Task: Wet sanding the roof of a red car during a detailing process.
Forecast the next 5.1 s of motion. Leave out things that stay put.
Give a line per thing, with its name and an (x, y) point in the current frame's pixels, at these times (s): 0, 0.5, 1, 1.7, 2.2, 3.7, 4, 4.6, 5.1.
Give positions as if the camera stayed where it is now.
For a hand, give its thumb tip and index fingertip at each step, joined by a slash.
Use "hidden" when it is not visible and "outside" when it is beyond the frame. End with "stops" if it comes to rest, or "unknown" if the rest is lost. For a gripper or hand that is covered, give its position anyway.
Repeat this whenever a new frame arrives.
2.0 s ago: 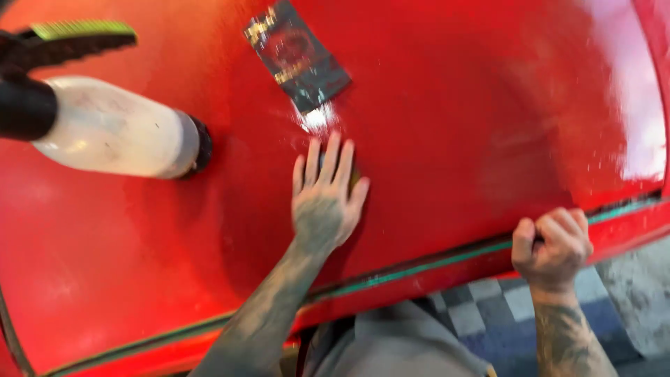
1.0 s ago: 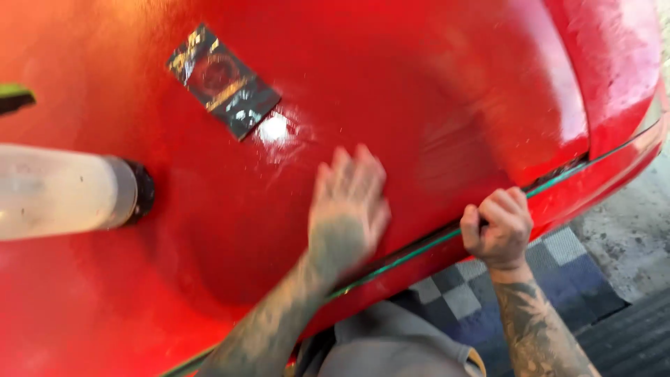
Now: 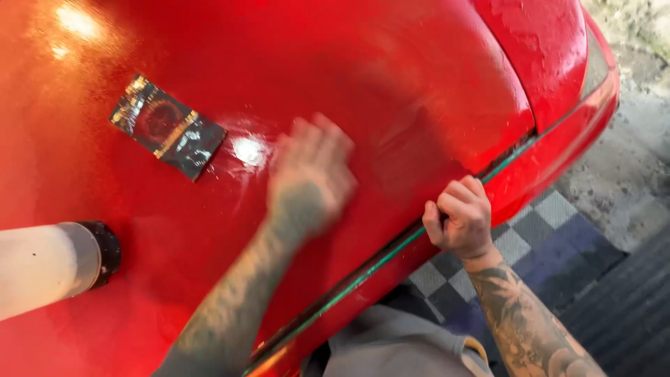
round blue and yellow sanding disc: hidden (371, 193) hidden hidden hidden hidden (215, 261) hidden hidden
left hand: (347, 177)/(343, 140) (397, 219)/(403, 176) (336, 128)/(318, 89) (366, 176)/(357, 137) (333, 232)/(324, 190) (342, 244)/(313, 209) (262, 241)/(225, 216) (239, 262)/(205, 237) (268, 267)/(240, 238)
right hand: (430, 198)/(443, 211) (432, 193)/(445, 206) (431, 196)/(443, 210) (432, 191)/(444, 206) (432, 190)/(443, 205) (446, 185)/(451, 198) (445, 179)/(455, 198) (436, 171)/(447, 191) (438, 178)/(449, 197)

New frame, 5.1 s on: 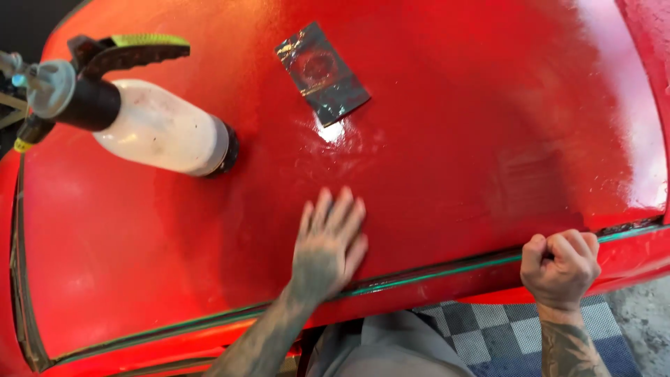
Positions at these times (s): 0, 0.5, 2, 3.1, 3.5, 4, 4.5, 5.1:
round blue and yellow sanding disc: hidden (295, 211) hidden (376, 228) (364, 219) (354, 222) (358, 202) (369, 201)
left hand: (356, 235)/(347, 200) (334, 217)/(324, 185) (358, 237)/(358, 202) (367, 227)/(353, 180) (267, 171)/(271, 155) (288, 160)/(280, 140) (275, 157)/(268, 139) (264, 157)/(260, 141)
right hand: (540, 235)/(542, 257) (540, 238)/(543, 260) (541, 237)/(543, 258) (539, 240)/(545, 261) (363, 213)/(370, 185) (341, 220)/(344, 181) (350, 206)/(360, 167) (342, 219)/(345, 180)

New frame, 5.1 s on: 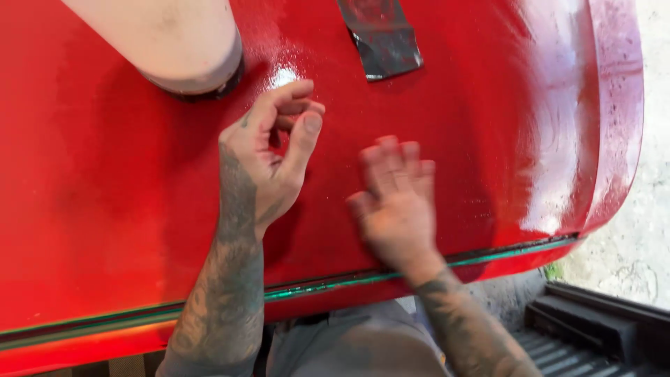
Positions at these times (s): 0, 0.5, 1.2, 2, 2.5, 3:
round blue and yellow sanding disc: (411, 201) (425, 202) (403, 193) hidden hidden (519, 197)
left hand: (319, 120)/(310, 92) (320, 116)/(313, 90) (331, 114)/(325, 92) (332, 121)/(326, 94) (332, 120)/(328, 98) (331, 123)/(321, 100)
right hand: (358, 209)/(372, 164) (378, 207)/(389, 163) (370, 185)/(391, 140) (373, 218)/(383, 171) (407, 183)/(429, 143) (466, 189)/(485, 156)

